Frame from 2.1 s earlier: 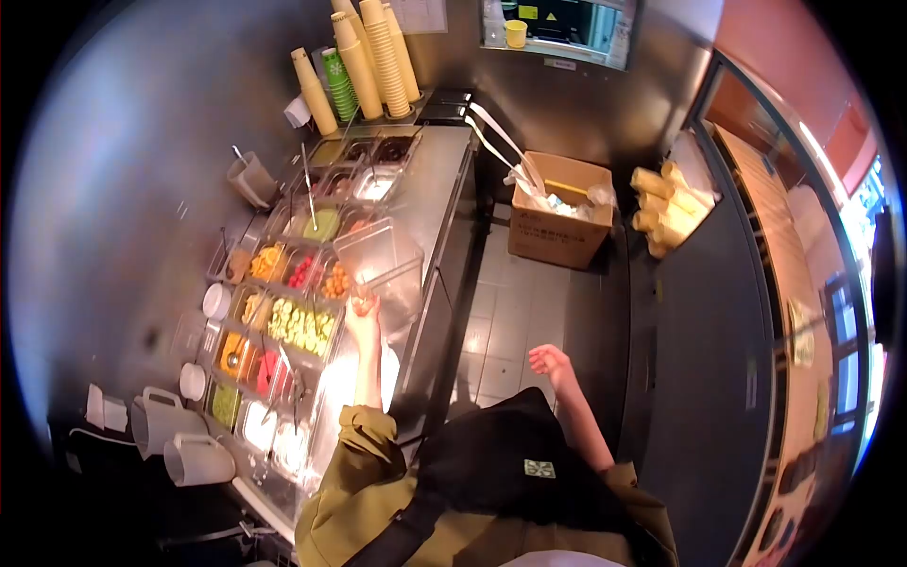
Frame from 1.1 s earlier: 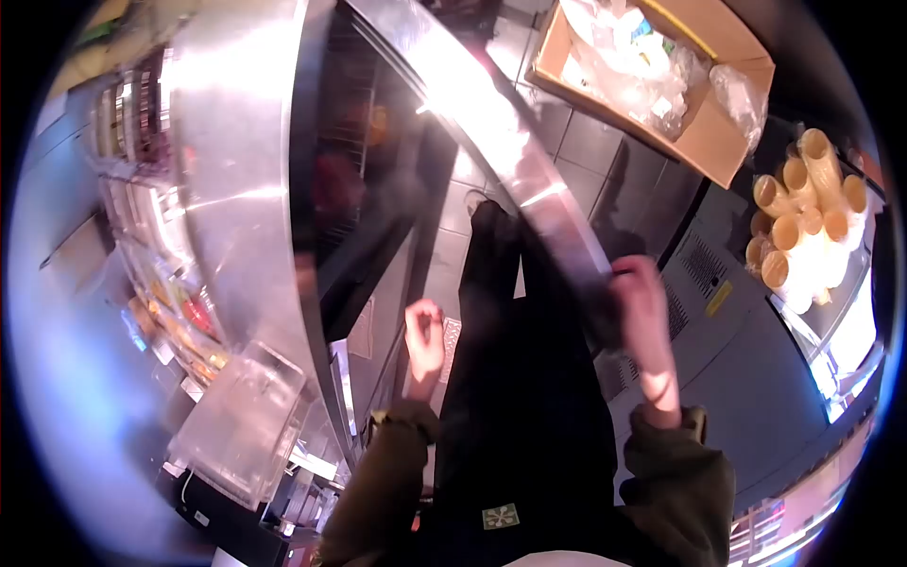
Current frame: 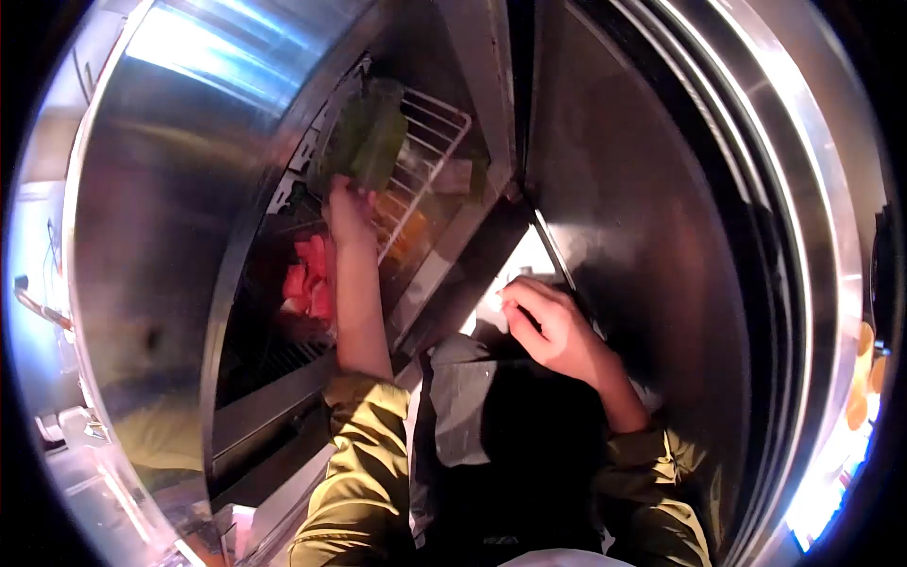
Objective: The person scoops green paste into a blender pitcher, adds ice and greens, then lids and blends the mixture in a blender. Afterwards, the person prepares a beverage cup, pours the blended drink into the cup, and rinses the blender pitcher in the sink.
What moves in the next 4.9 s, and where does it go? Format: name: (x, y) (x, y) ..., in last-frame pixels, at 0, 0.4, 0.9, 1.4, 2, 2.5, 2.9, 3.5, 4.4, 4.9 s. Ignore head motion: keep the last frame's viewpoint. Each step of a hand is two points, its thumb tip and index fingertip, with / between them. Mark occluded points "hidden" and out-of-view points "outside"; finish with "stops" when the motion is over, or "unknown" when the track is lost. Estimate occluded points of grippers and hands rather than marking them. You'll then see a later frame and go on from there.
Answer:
clear tub of green paste: (366, 139) (374, 147) (440, 248) hidden (71, 399) hidden hidden hidden hidden hidden
clear notched tub lid: (364, 130) (366, 147) (423, 253) hidden hidden hidden hidden hidden hidden hidden
left hand: (344, 173)/(346, 175) (358, 194)/(360, 201) (397, 323)/(394, 329) unknown
right hand: (510, 311)/(505, 306) (470, 217)/(458, 204) (542, 244)/(520, 222) unknown

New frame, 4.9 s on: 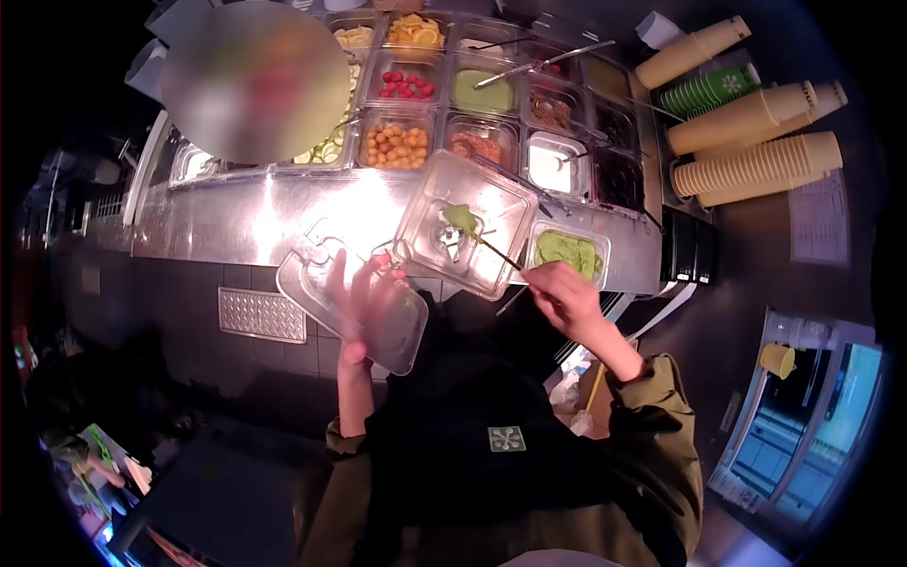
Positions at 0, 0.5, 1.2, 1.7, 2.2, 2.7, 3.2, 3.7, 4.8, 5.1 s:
clear notched tub lid: (351, 301) (343, 296) (340, 296) (341, 289) (349, 282) (353, 280) (351, 277) (346, 280) (360, 303) (542, 328)
long black-handled spoon: (489, 245) (475, 253) (488, 244) (494, 242) (587, 240) (592, 275) (611, 281) (499, 255) (621, 257) (604, 270)
left hand: (357, 351)/(340, 250) (346, 337)/(339, 241) (338, 329)/(342, 240) (338, 325)/(339, 237) (333, 319)/(342, 236) (334, 317)/(345, 233) (334, 312)/(340, 232) (335, 312)/(341, 232) (335, 379)/(355, 250) (530, 431)/(569, 294)
right hand: (535, 293)/(530, 278) (555, 290)/(533, 261) (564, 289)/(540, 256) (553, 276)/(540, 264) (623, 290)/(608, 291) (615, 300)/(608, 299) (632, 322)/(620, 319) (578, 296)/(553, 268) (651, 301)/(637, 299) (630, 304)/(627, 300)

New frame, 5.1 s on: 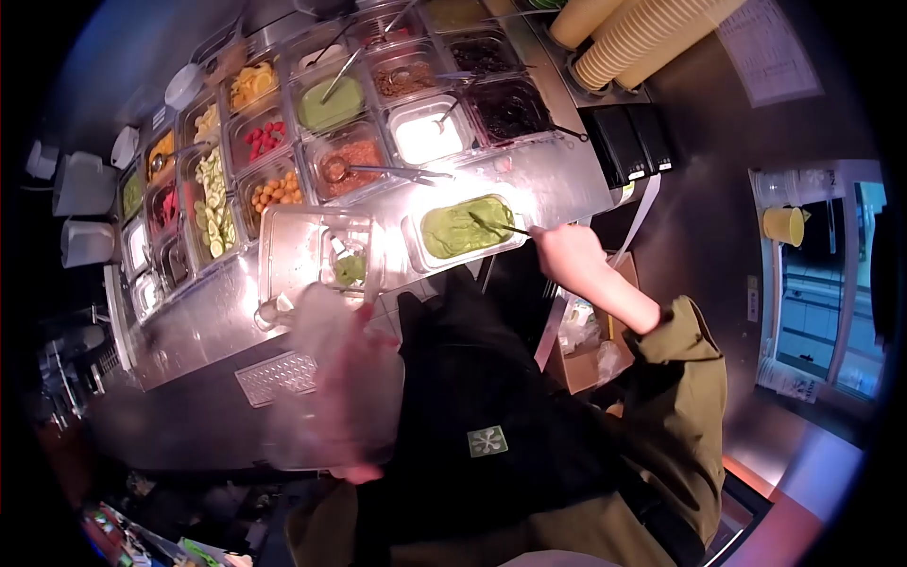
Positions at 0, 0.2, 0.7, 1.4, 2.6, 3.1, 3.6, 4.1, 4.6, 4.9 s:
clear square blender pitcher: (320, 262) (320, 262) (320, 262) (320, 262) (320, 262) (315, 261) (333, 273) (307, 431) (249, 504) (196, 498)
stainless steel fridge door: (547, 315) (547, 315) (547, 315) (558, 298) (534, 300) (483, 270) hidden hidden hidden hidden
clear tub of green paste: (465, 228) (465, 228) (487, 226) (484, 343) hidden hidden hidden hidden hidden hidden
clear notched tub lid: (335, 383) (492, 301) (494, 218) (494, 341) hidden hidden hidden hidden hidden hidden
long black-handled spoon: (503, 227) (503, 222) (533, 211) (506, 332) hidden hidden hidden hidden hidden hidden
left hand: (382, 474)/(340, 343) (492, 359)/(483, 271) (473, 261)/(486, 196) (476, 364)/(492, 320) (435, 361)/(428, 343) (289, 312)/(264, 291) (302, 326)/(284, 318) (340, 469)/(332, 476) (276, 518)/(277, 523) (220, 514)/(222, 518)
right hand: (551, 251)/(547, 247) (529, 229)/(527, 225) (550, 220)/(550, 212) (524, 367)/(545, 355) (507, 378)/(535, 365) (436, 306)/(429, 299) (562, 284)/(554, 282) (500, 243)/(496, 247) (289, 378)/(291, 378) (123, 378)/(119, 369)

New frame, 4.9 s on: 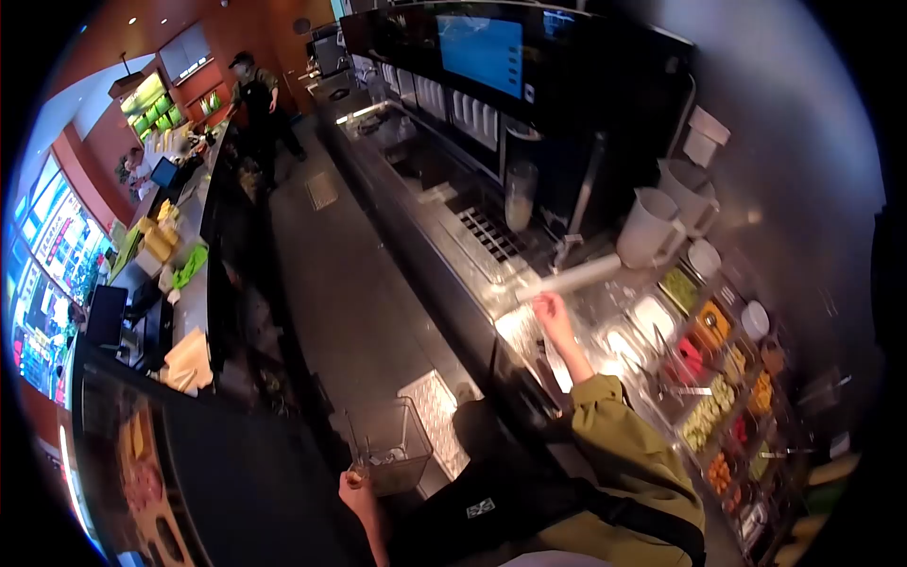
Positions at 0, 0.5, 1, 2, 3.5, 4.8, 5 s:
clear square blender pitcher: (388, 445) (383, 223) (490, 186) hidden (530, 204) stops
clear shaker cup with lime slices: (520, 196) (523, 189) (510, 222) (493, 243) (384, 133) (374, 120) (370, 118)
metal ice scoop: hidden hidden hidden hidden hidden (448, 184) (464, 210)
left hand: (366, 476)/(361, 481) (347, 242)/(341, 236) (454, 176)/(455, 170) (506, 86)/(501, 55) (317, 96)/(311, 89) (376, 126)/(362, 124) (376, 125)/(359, 120)
right hand: (533, 311)/(540, 300) (507, 193)/(544, 188) (495, 223)/(527, 229) (473, 244)/(514, 250) (374, 141)/(392, 129) (452, 190)/(454, 191) (467, 212)/(471, 213)

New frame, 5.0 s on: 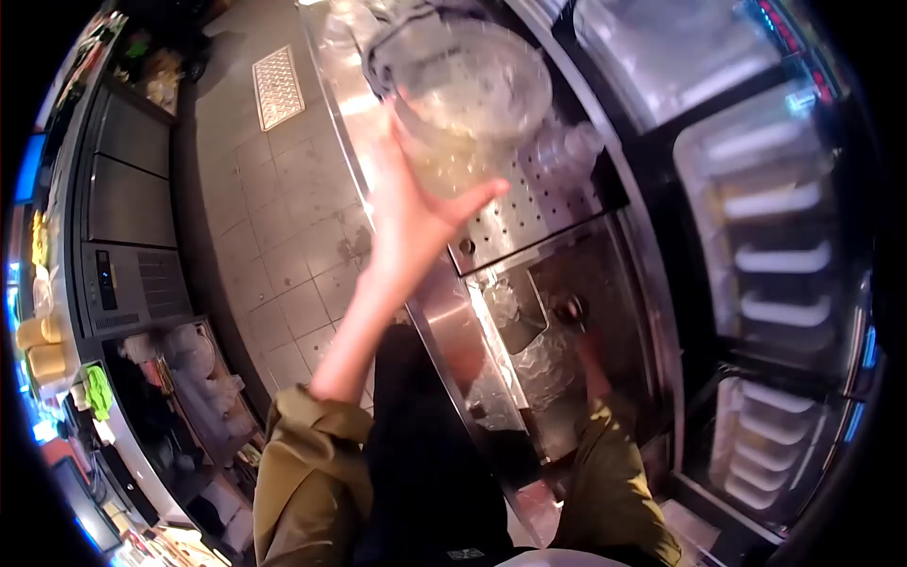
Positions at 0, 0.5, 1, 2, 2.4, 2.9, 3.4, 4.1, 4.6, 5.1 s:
clear shaker cup with lime slices: (461, 111) (450, 131) (491, 116) (484, 144) (484, 144) (484, 144) (484, 144) (484, 144) (492, 174) (503, 125)
metal ice scoop: (571, 312) (553, 304) (606, 350) (702, 180) (730, 219) (730, 223) (633, 202) hidden hidden hidden
clear domed shaker lid: (570, 150) (570, 150) (570, 150) (570, 150) (570, 150) (570, 150) (570, 150) (570, 150) (529, 124) (559, 67)
left hand: (495, 184)/(390, 97) (447, 193)/(387, 104) (511, 189)/(462, 78) (343, 246)/(327, 191) (365, 297)/(368, 259) (376, 327)/(381, 297) (341, 353)/(343, 324) (392, 103)/(411, 71) (552, 136)/(563, 103) (622, 36)/(615, 18)
right hand: (579, 329)/(583, 327) (560, 340)/(555, 334) (602, 404)/(595, 396) (765, 267)/(753, 235) (775, 258)/(764, 223) (777, 257)/(757, 231) (688, 295)/(673, 270) (557, 283)/(549, 278) (520, 191)/(458, 166) (537, 133)/(506, 104)

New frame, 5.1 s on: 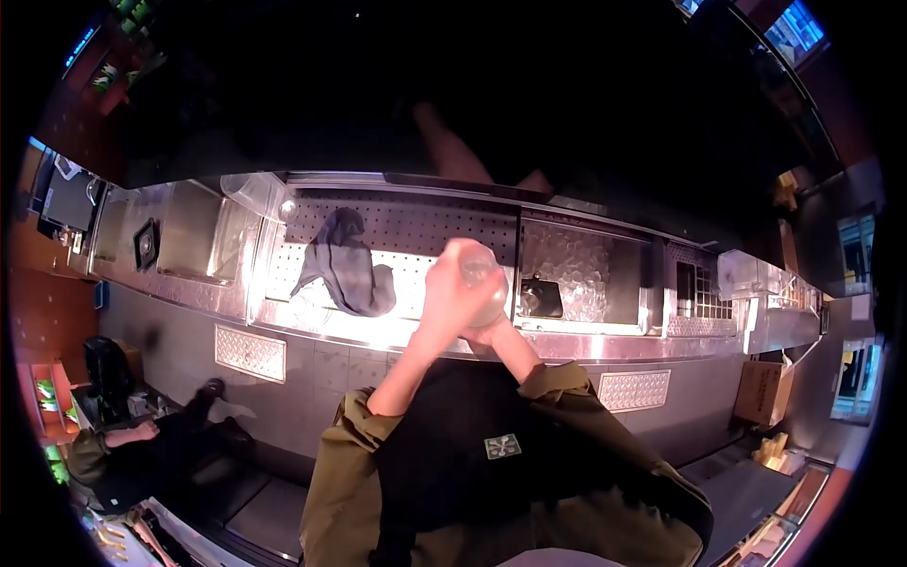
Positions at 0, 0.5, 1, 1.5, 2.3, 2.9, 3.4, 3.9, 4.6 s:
clear shaker cup with lime slices: (472, 293) (473, 305) (400, 282) (450, 403) (440, 304) (368, 284) (368, 262) (390, 250) (405, 216)
clear domed shaker lid: (472, 269) (476, 289) (431, 357) (462, 428) (442, 334) (361, 354) (359, 314) (366, 286) hidden
left hand: (495, 270)/(478, 252) (496, 292)/(483, 272) (469, 399)/(455, 400) (524, 511)/(513, 520) (460, 406)/(422, 376) (360, 339)/(329, 304) (364, 310)/(345, 285) (366, 295)/(351, 266) (399, 171)/(373, 138)
right hand: (479, 275)/(454, 276) (486, 280)/(457, 275) (436, 246)/(395, 257) (456, 288)/(413, 307) (502, 263)/(439, 261) (450, 275)/(389, 263) (431, 259)/(384, 251) (441, 245)/(402, 233) (435, 233)/(410, 236)

